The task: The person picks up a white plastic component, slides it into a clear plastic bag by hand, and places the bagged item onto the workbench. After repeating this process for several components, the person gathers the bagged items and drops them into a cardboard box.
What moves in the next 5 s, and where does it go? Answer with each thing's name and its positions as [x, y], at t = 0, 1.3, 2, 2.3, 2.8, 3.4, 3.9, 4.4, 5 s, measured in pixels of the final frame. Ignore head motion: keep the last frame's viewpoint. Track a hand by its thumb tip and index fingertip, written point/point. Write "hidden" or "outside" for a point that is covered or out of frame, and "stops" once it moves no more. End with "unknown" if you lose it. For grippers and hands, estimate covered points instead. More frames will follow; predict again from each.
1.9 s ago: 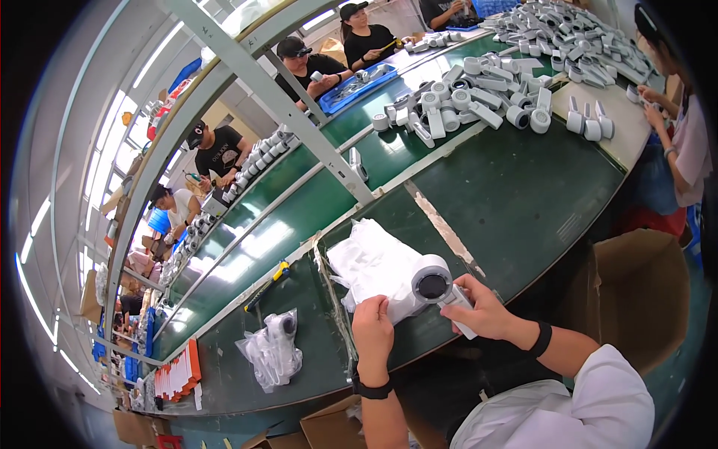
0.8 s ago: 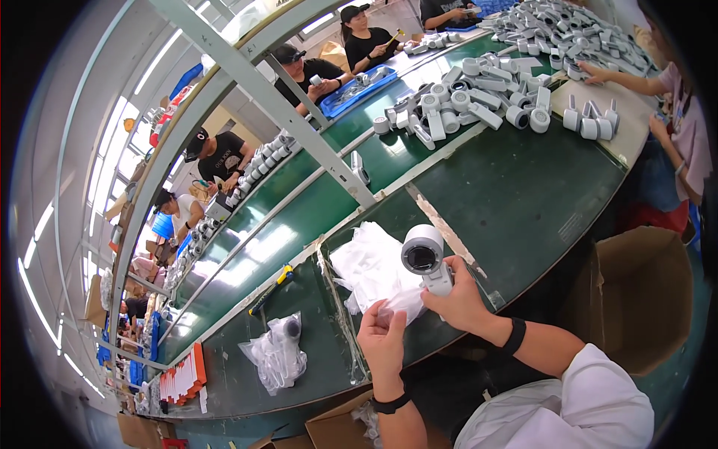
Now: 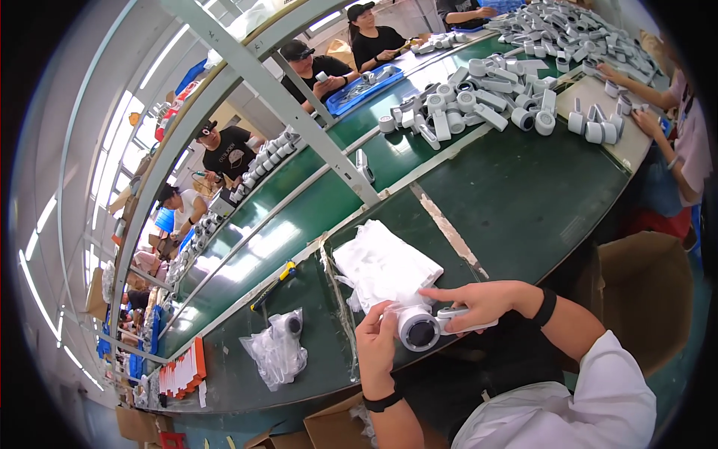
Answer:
white plastic fan housing: [431, 327] [407, 307] [236, 384] [258, 365] [256, 359] stops
clear plastic bag: [404, 305] [412, 311] [237, 386] [258, 366] [256, 360] stops
white plastic fan housing: [545, 117] [545, 117] [545, 117] [545, 117] [545, 117] [545, 117] [543, 128] [489, 225] [440, 287]
left hand: [389, 310]/[392, 301] [429, 336]/[422, 315] [258, 400]/[248, 402] [270, 386]/[261, 387] [350, 346]/[343, 339] [381, 341]/[379, 340] [383, 344]/[381, 342] [400, 321]/[389, 315] [394, 300]/[393, 296]
right hand: [448, 329]/[427, 287] [420, 321]/[419, 302] [427, 344]/[428, 340] [427, 343]/[429, 338] [459, 302]/[456, 295] [556, 132]/[553, 115] [548, 120]/[538, 111] [496, 241]/[489, 228] [437, 318]/[439, 307]

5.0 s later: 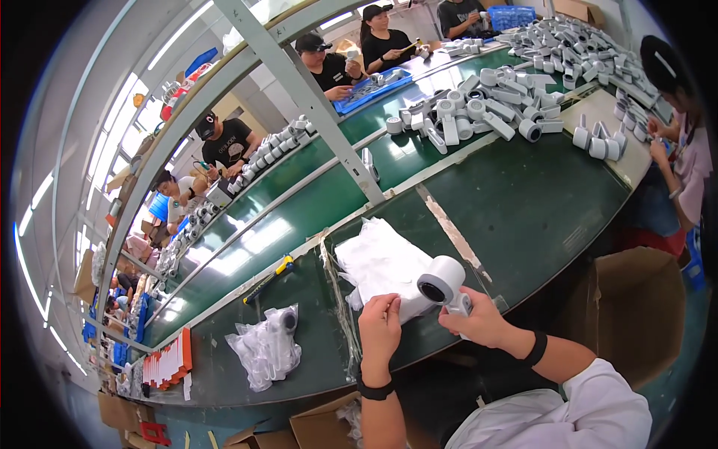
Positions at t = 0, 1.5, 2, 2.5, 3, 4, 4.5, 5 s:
white plastic fan housing: [447, 287] [453, 320] [444, 308] [444, 304] [435, 292] [229, 395] [247, 365] hidden
clear plastic bag: [395, 292] [417, 292] [422, 302] [439, 302] [437, 300] [230, 396] [247, 366] hidden
left hand: [398, 299]/[396, 296] [415, 299]/[417, 296] [411, 308]/[411, 297] [443, 331]/[445, 324] [432, 335]/[416, 314] [253, 408]/[238, 408] [260, 377]/[248, 379] [295, 359]/[270, 350]
right hand: [441, 319]/[443, 308] [470, 332]/[459, 272] [451, 322]/[446, 296] [445, 310]/[444, 283] [439, 299]/[436, 279] [455, 315]/[453, 312] stops

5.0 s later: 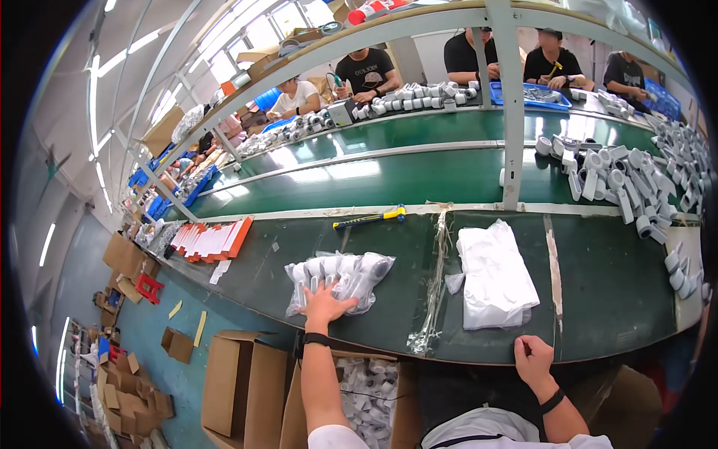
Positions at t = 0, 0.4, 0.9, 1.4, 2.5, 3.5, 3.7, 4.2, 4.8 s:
bunch of bagged white fan housings: [338, 282] [341, 281] [342, 280] [347, 272] [328, 290] [340, 392] [338, 390] [342, 392] hidden
left hand: [358, 302]/[334, 282] [357, 304]/[336, 286] [360, 300]/[337, 287] [363, 294]/[341, 283] [345, 309]/[322, 306] [347, 401]/[344, 414] [348, 393]/[344, 405] [346, 392]/[340, 390] [339, 322]/[338, 317]
right hand: [519, 340]/[520, 341] [517, 344]/[518, 346] [466, 365]/[468, 363] [404, 354]/[409, 344] [407, 353]/[410, 348] [418, 359]/[420, 347] [420, 366]/[426, 350] [412, 369]/[423, 351] [414, 354]/[418, 347]

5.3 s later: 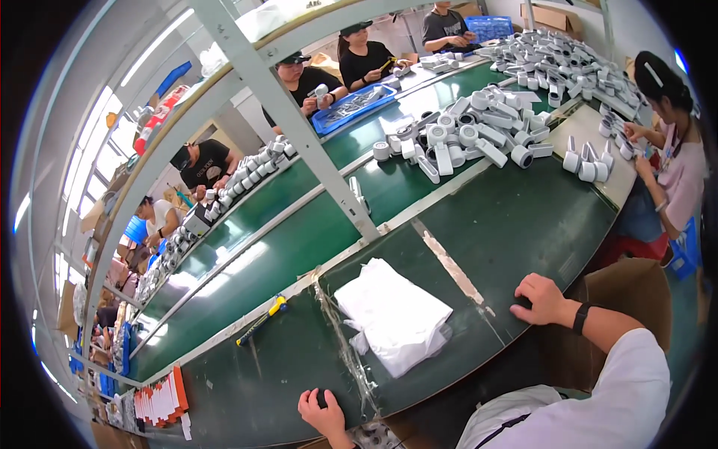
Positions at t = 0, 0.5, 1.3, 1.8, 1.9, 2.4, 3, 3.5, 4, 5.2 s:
white plastic fan housing: [359, 198] [359, 198] [359, 198] [359, 198] [359, 198] [361, 206] [388, 209] [421, 188] [466, 309] [454, 313]
clear plastic bag: hidden hidden hidden hidden hidden hidden hidden hidden [398, 325] [412, 345]
left hand: [327, 395]/[316, 393] [324, 401]/[316, 401] [319, 392]/[311, 390] [327, 380]/[317, 380] [327, 380]/[317, 380] [332, 388]/[321, 389] [329, 386]/[319, 387] [320, 379]/[314, 381] [410, 348]/[402, 343] [411, 357]/[417, 354]
right hand: [514, 309]/[519, 297] [522, 323]/[527, 308] [518, 307]/[522, 296] [441, 224]/[443, 208] [417, 217]/[417, 199] [374, 201]/[363, 193] [382, 213]/[375, 203] [414, 200]/[418, 197] [468, 332]/[466, 306] [444, 351]/[453, 334]

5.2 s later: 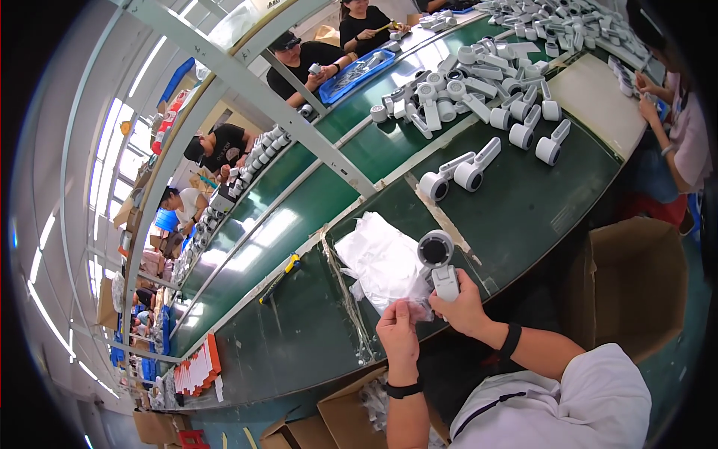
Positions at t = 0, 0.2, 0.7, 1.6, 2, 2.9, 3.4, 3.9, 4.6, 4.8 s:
white plastic fan housing: [440, 260] [449, 256] [464, 286] [439, 295] [437, 274] [360, 321] [301, 333] stops
clear plastic bag: [402, 291] [408, 295] [422, 299] [429, 288] [439, 282] [367, 323] [301, 335] stops
white plastic fan housing: [473, 171] [473, 171] [473, 171] [473, 171] [473, 171] [473, 171] [473, 171] [473, 171] [485, 174] [489, 179]
left hand: [400, 302]/[407, 300] [388, 303]/[393, 298] [403, 298]/[408, 294] [433, 308]/[433, 298] [457, 328]/[460, 324] [379, 341]/[374, 329] [317, 347]/[301, 351] [357, 326]/[351, 326] [361, 324]/[360, 324] [360, 323]/[360, 323]
right hand: [431, 298]/[441, 281] [438, 295]/[448, 280] [470, 317]/[470, 290] [450, 315]/[452, 283] [446, 298]/[449, 271] [425, 326]/[427, 319] [440, 309]/[442, 306] [449, 303]/[448, 297] [506, 168]/[499, 155] [509, 180]/[508, 164]

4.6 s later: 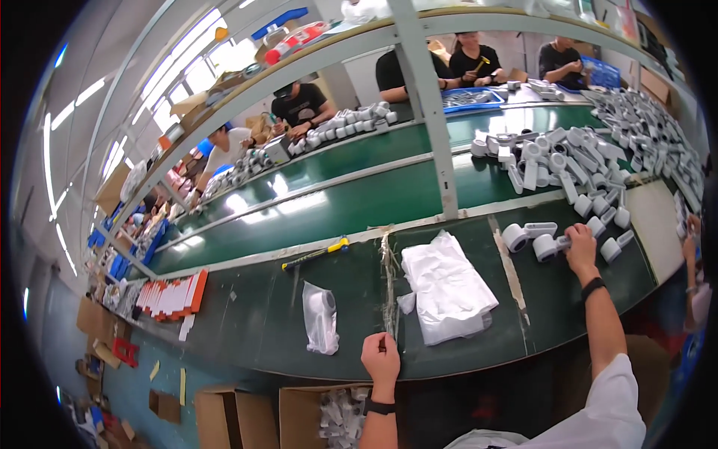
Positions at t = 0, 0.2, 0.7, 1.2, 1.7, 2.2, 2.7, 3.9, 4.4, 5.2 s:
white plastic fan housing: [552, 246] [556, 251] [511, 163] [523, 206] [536, 296] [513, 236] [527, 291] [514, 298] stops
left hand: [387, 335]/[387, 334] [388, 334]/[387, 334] [389, 331]/[388, 331] [385, 334]/[386, 334] [387, 334]/[386, 334] [386, 334]/[385, 335] [392, 332]/[385, 327] [450, 321]/[446, 319] [448, 318]/[446, 315] [425, 311]/[423, 308]
right hand: [569, 249]/[569, 234] [570, 260]/[575, 246] [497, 186]/[497, 179] [506, 246]/[509, 232] [529, 317]/[531, 311] [504, 272]/[508, 261] [517, 319]/[520, 312] [509, 324]/[517, 312] stops

